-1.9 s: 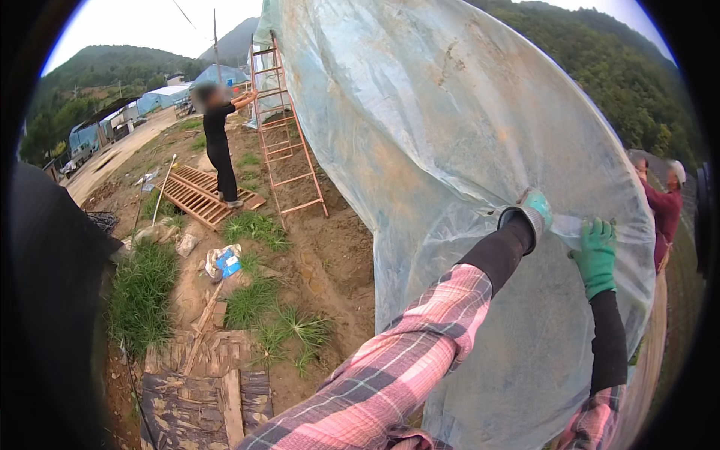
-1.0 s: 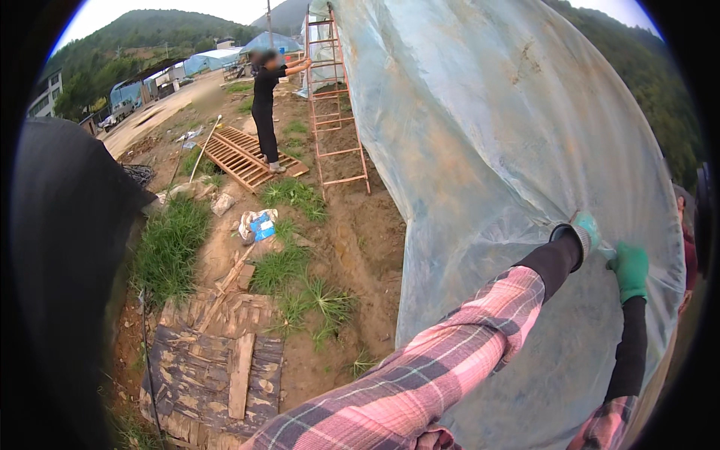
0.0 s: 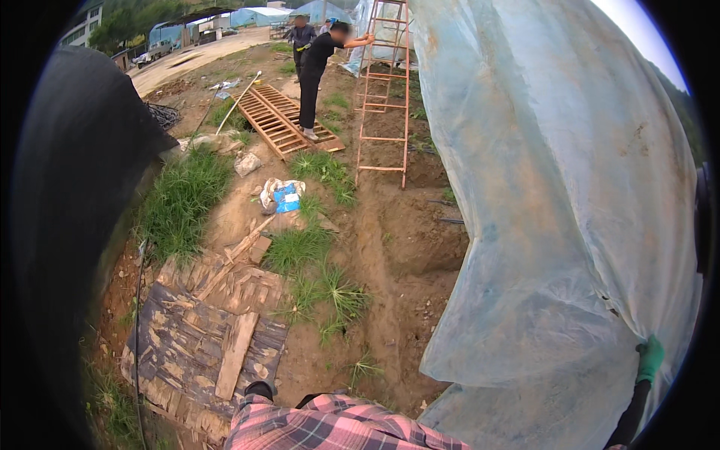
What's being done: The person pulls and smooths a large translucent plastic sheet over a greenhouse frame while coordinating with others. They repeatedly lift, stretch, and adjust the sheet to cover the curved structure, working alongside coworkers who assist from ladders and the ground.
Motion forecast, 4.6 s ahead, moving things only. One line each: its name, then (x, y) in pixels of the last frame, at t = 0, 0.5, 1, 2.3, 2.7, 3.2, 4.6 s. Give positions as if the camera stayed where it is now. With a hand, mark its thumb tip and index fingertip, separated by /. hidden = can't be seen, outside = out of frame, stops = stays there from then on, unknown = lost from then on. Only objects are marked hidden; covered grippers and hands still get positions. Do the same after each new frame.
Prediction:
large translucent plastic sheet: (557, 225) (557, 215) (569, 211) (563, 236) (562, 242) (561, 251) (559, 260)
left hand: (274, 389)/(270, 388) (311, 385)/(306, 384) (307, 401)/(301, 400) (304, 403)/(301, 401) stops

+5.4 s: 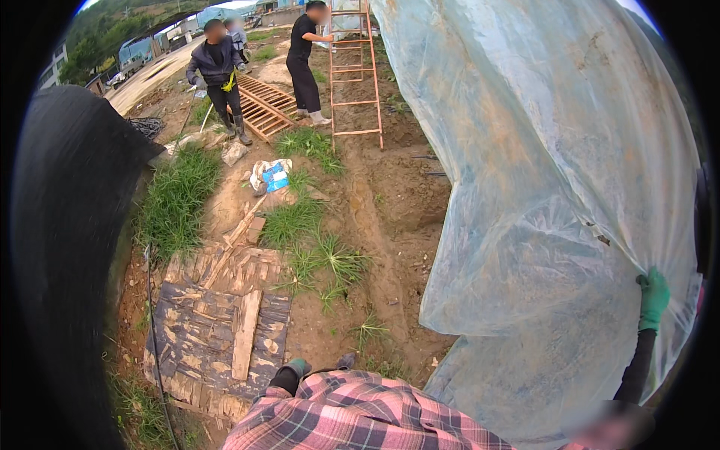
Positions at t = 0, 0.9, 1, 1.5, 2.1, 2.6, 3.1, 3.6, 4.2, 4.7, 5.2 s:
large translucent plastic sheet: (549, 202) (548, 206) (547, 205) (546, 202) (548, 204) (550, 205) (573, 209) (595, 225) (626, 242) (626, 257) (625, 274)
left hand: (309, 367)/(306, 367) (309, 368)/(307, 368) (309, 368)/(307, 368) (308, 368)/(305, 368) (307, 368)/(304, 369) (310, 369)/(307, 370) (312, 350)/(308, 350) (529, 258)/(538, 237) (619, 262)/(616, 251) stops
right hand: (645, 279)/(651, 279) (644, 279)/(651, 278) (644, 278)/(650, 278) (643, 278)/(649, 277) (643, 279)/(649, 279) (644, 278)/(649, 281) (636, 277)/(644, 279) (634, 274)/(641, 274) (634, 265)/(635, 265) (642, 340)/(650, 345) (610, 409)/(616, 412)

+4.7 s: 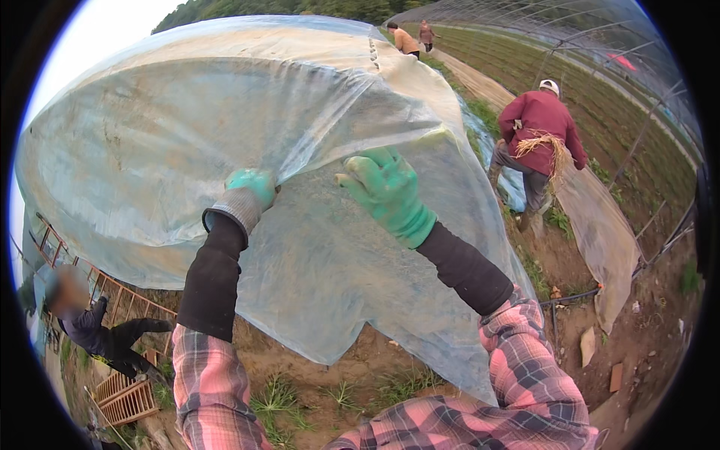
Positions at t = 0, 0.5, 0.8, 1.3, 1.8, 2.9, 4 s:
large translucent plastic sheet: (276, 174) (292, 179) (291, 180) (287, 176) (283, 178) (282, 171) (284, 169)
right hand: (351, 179)/(362, 166) (478, 186)/(488, 174) (481, 179)/(489, 174) (412, 106)/(421, 89) (407, 105)/(421, 108) (430, 99)/(434, 106) (436, 127)/(434, 127)

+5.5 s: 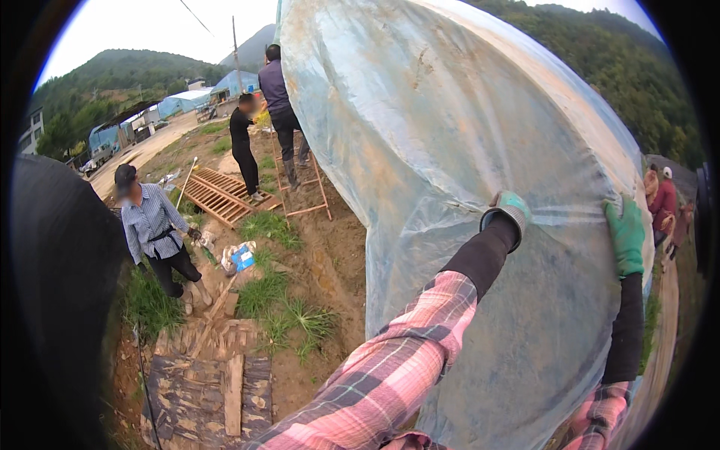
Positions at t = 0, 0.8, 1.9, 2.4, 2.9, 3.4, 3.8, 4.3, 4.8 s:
large translucent plastic sheet: (472, 197) (455, 211) (456, 186) (459, 181) (471, 192) (454, 178) (434, 162) (426, 143) (424, 140)
left hand: (514, 218)/(515, 216) (524, 219)/(522, 214) (525, 222)/(523, 222) (485, 211)/(485, 196) (485, 212)/(481, 205) (423, 177)/(424, 154) (388, 128)/(397, 114) (392, 121)/(397, 121) (396, 119)/(397, 121)
right hand: (610, 203)/(625, 191) (603, 189)/(608, 168) (543, 220)/(545, 215) (537, 222)/(541, 223) (506, 213)/(511, 211) (501, 212)/(509, 212) (506, 218)/(514, 221) (518, 223)/(524, 227) (514, 220)/(523, 229)

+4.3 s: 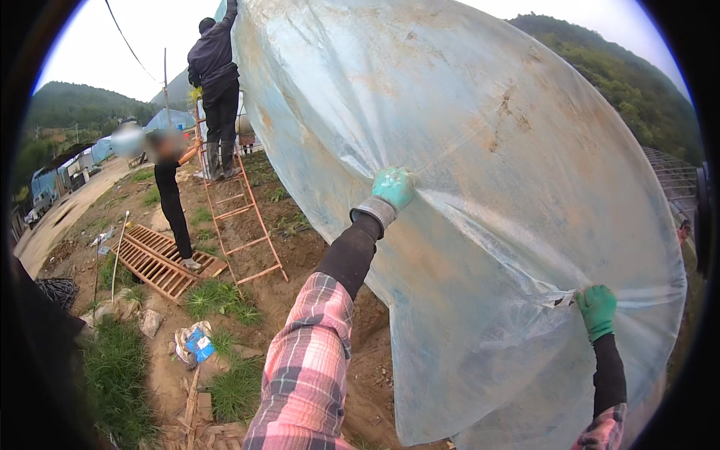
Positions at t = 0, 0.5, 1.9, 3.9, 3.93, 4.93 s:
large translucent plastic sheet: (467, 214) (462, 210) (455, 214) (468, 215) (470, 214) (541, 254)
left hand: (407, 181)/(412, 180) (410, 177)/(408, 178) (412, 176)/(411, 177) (414, 175)/(413, 175) (413, 175)/(413, 175) (399, 170)/(398, 169)

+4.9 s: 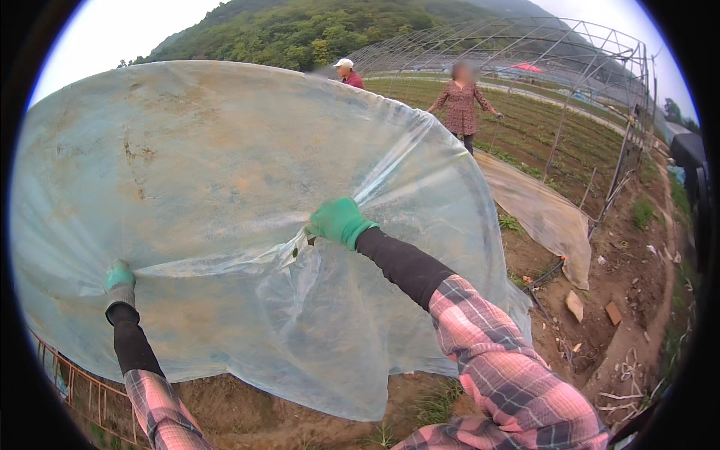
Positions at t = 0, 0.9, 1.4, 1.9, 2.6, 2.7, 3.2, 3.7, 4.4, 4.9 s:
large translucent plastic sheet: (264, 225) (264, 225) (267, 225) (250, 229) (206, 241) (204, 244) (179, 254) stops
right hand: (309, 229)/(322, 225) (307, 229)/(319, 225) (308, 230)/(320, 226) (309, 229)/(322, 224) (312, 225)/(324, 220) (311, 227)/(325, 221) (319, 220)/(331, 216) stops

